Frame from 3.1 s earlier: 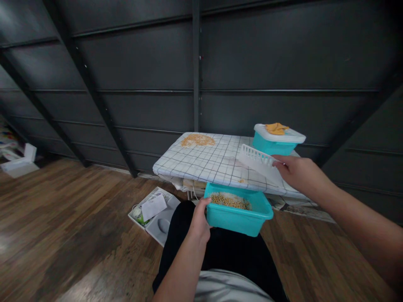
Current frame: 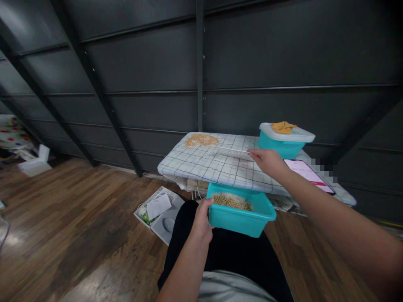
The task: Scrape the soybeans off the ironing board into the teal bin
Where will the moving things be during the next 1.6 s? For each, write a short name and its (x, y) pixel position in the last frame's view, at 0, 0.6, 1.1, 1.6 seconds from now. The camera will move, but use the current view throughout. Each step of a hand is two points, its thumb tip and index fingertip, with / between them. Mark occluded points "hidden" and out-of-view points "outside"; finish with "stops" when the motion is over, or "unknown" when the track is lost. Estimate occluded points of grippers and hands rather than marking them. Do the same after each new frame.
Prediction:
white slotted plastic scraper: (232, 154) (235, 185) (246, 191) (242, 186)
right hand: (251, 154)/(247, 153) (265, 188)/(250, 186) (284, 191)/(269, 188) (267, 175)/(263, 178)

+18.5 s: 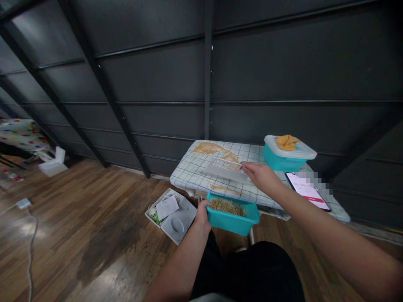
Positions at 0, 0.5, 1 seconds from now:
white slotted plastic scraper: (227, 169) (201, 175) (223, 185)
right hand: (242, 168)/(236, 165) (223, 169)/(213, 169) (243, 177)/(230, 177)

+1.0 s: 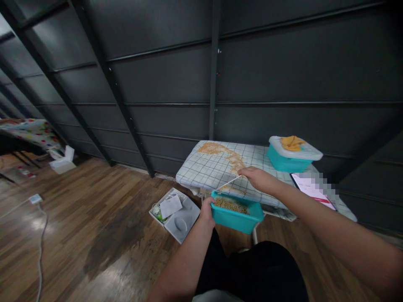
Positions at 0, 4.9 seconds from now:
white slotted plastic scraper: (228, 183) (219, 155)
right hand: (248, 175)/(235, 176) (235, 152)/(226, 151)

